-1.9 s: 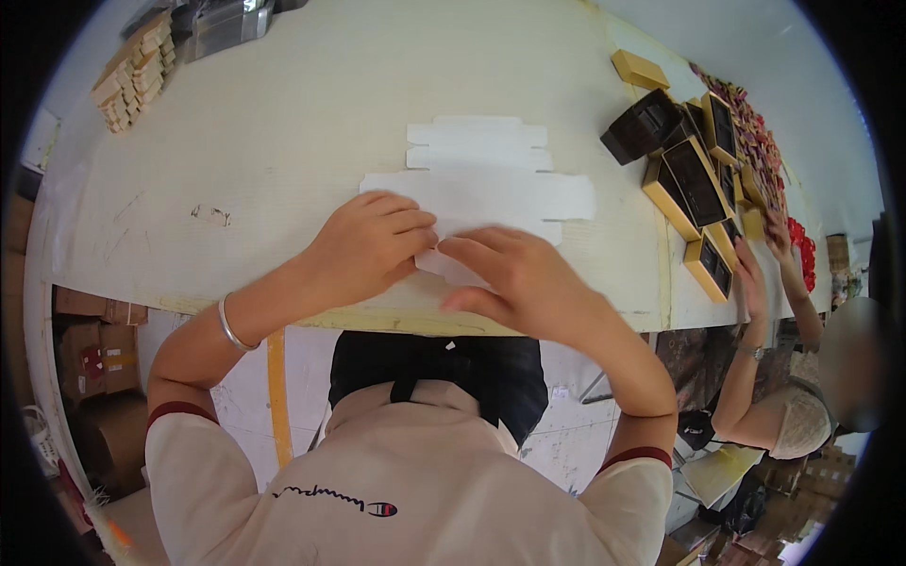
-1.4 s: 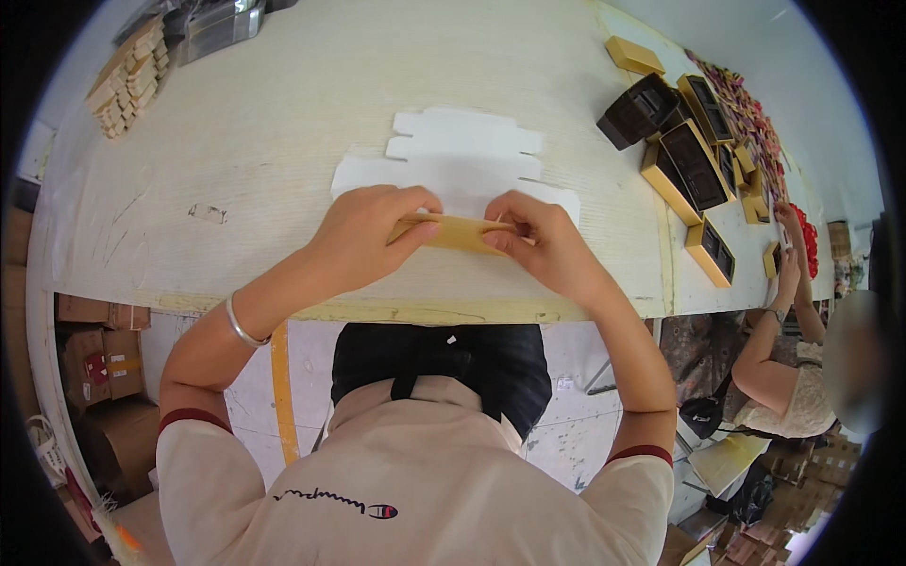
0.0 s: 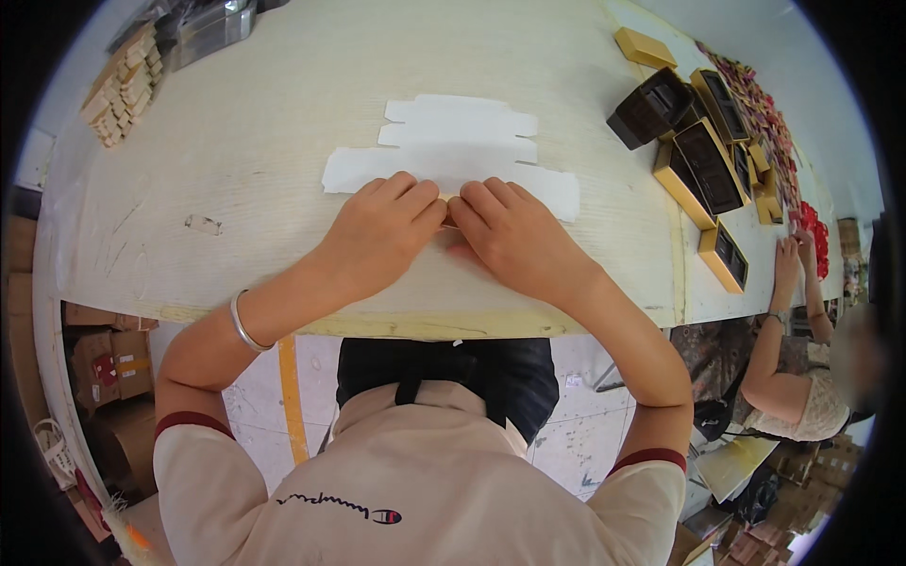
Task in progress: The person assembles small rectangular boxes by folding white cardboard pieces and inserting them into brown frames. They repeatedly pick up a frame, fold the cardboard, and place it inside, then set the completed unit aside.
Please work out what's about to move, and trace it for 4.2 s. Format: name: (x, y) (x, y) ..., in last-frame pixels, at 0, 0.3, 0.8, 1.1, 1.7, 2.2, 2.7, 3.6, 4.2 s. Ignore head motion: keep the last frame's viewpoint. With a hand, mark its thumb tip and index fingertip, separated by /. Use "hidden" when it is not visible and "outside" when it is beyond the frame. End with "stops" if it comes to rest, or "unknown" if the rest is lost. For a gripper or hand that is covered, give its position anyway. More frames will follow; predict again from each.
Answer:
white and gold cardboard box: (453, 167) (453, 170) (441, 193) (425, 237) (454, 230) (446, 214) (437, 233) (463, 226) (468, 220)
left hand: (433, 223)/(432, 215) (431, 199)/(425, 198) (417, 227)/(413, 166) (397, 188)/(439, 140) (436, 251)/(454, 214) (423, 277)/(425, 263) (394, 190)/(406, 149) (422, 278)/(449, 260) (461, 282)/(462, 268)
right hand: (468, 233)/(468, 221) (489, 224)/(496, 219) (418, 280)/(405, 247) (512, 308)/(488, 254) (481, 251)/(478, 228) (493, 277)/(485, 254) (502, 246)/(492, 242) (480, 282)/(485, 272) (484, 284)/(479, 262)

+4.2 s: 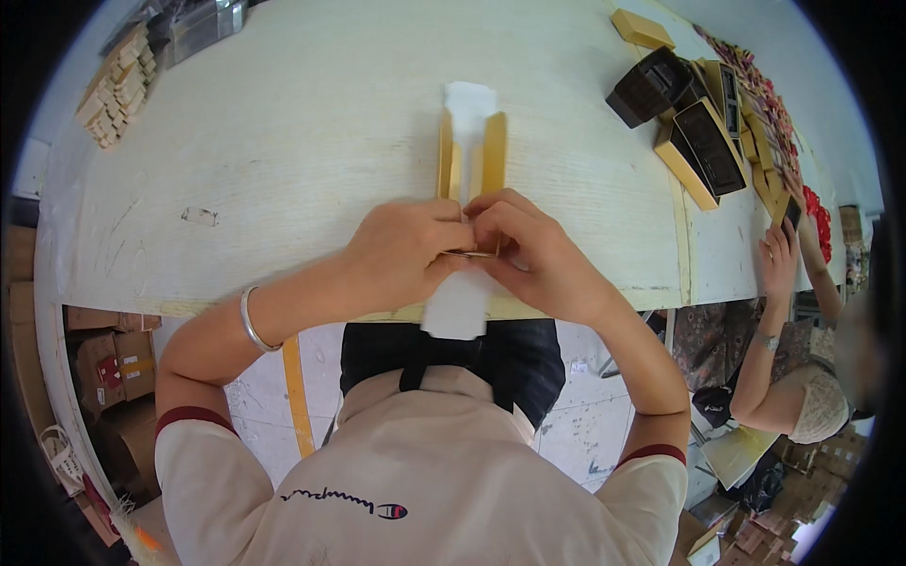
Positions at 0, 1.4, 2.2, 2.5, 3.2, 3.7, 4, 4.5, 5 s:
white and gold cardboard box: (466, 201) (461, 208) (473, 214) (493, 213) (472, 230) (470, 236) (476, 233) (464, 219) (463, 231)
left hand: (460, 264)/(461, 250) (447, 288)/(441, 280) (402, 253)/(425, 223) (431, 245)/(455, 215) (451, 304)/(450, 285) (449, 306)/(443, 300) (452, 308)/(469, 276) (453, 280)/(456, 264) (460, 196)/(460, 173)
right hand: (484, 266)/(478, 243) (475, 292)/(470, 279) (540, 251)/(532, 214) (503, 287)/(504, 271) (497, 298)/(498, 281) (498, 329)/(475, 304) (486, 318)/(483, 299) (479, 293)/(474, 269) (490, 298)/(484, 291)

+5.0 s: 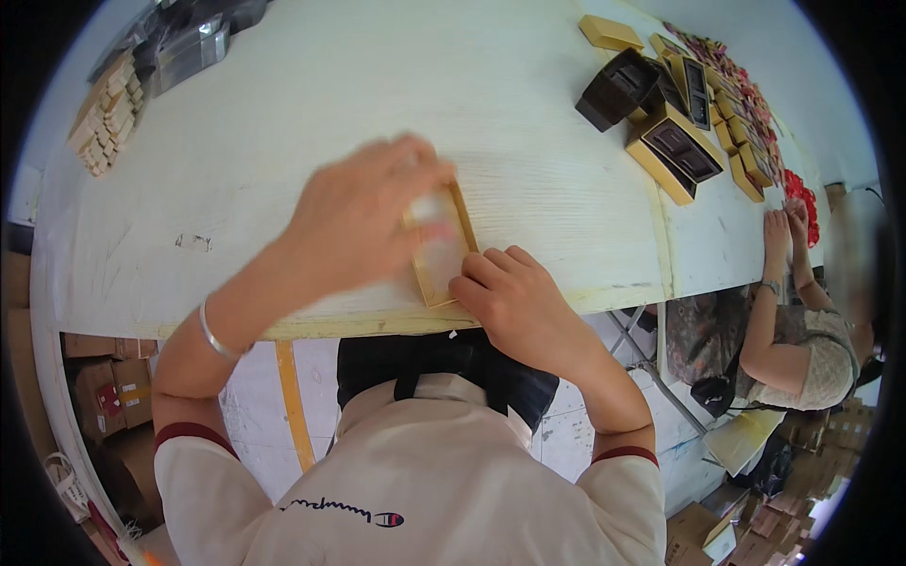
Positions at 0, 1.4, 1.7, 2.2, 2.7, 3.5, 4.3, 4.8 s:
white and gold cardboard box: (443, 243) (480, 225) (461, 217) (463, 243) (457, 230) (556, 178) (676, 100) (676, 100)
dark brown plastic tray insert: (623, 83) (652, 49) (548, 229) (476, 225) (463, 217) (564, 169) (681, 99) (681, 99)
left hand: (436, 210)/(435, 188) (417, 249)/(456, 175) (421, 246)/(455, 167) (434, 250)/(470, 169) (449, 246)/(484, 186) (343, 290)/(340, 188) (351, 339)/(347, 269) (356, 347)/(353, 282)
right hand: (474, 306)/(467, 299) (657, 74)/(666, 90) (627, 232)/(605, 248) (527, 263)/(513, 214) (503, 281)/(494, 227) (588, 240)/(599, 191) (609, 117)/(644, 88) (629, 108)/(624, 112)

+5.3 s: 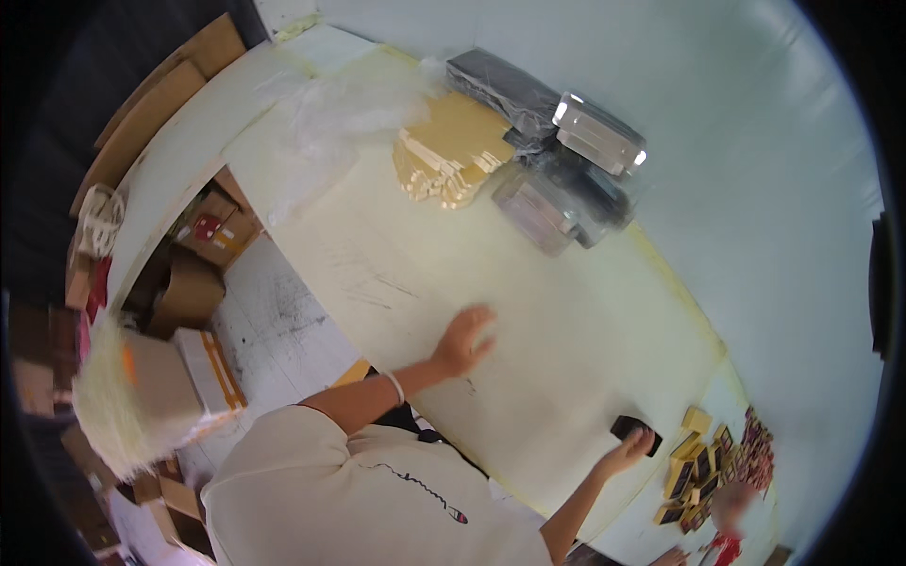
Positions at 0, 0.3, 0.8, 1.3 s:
flat gold cardboard blanks: (453, 133) (453, 133) (461, 138) (466, 277)
left hand: (492, 343)/(492, 317) (418, 162)/(403, 146) (451, 150)/(430, 137) (433, 218)/(418, 188)
right hand: (638, 433)/(650, 430) (497, 278)/(516, 267) (515, 167)/(521, 169) (510, 345)/(527, 339)

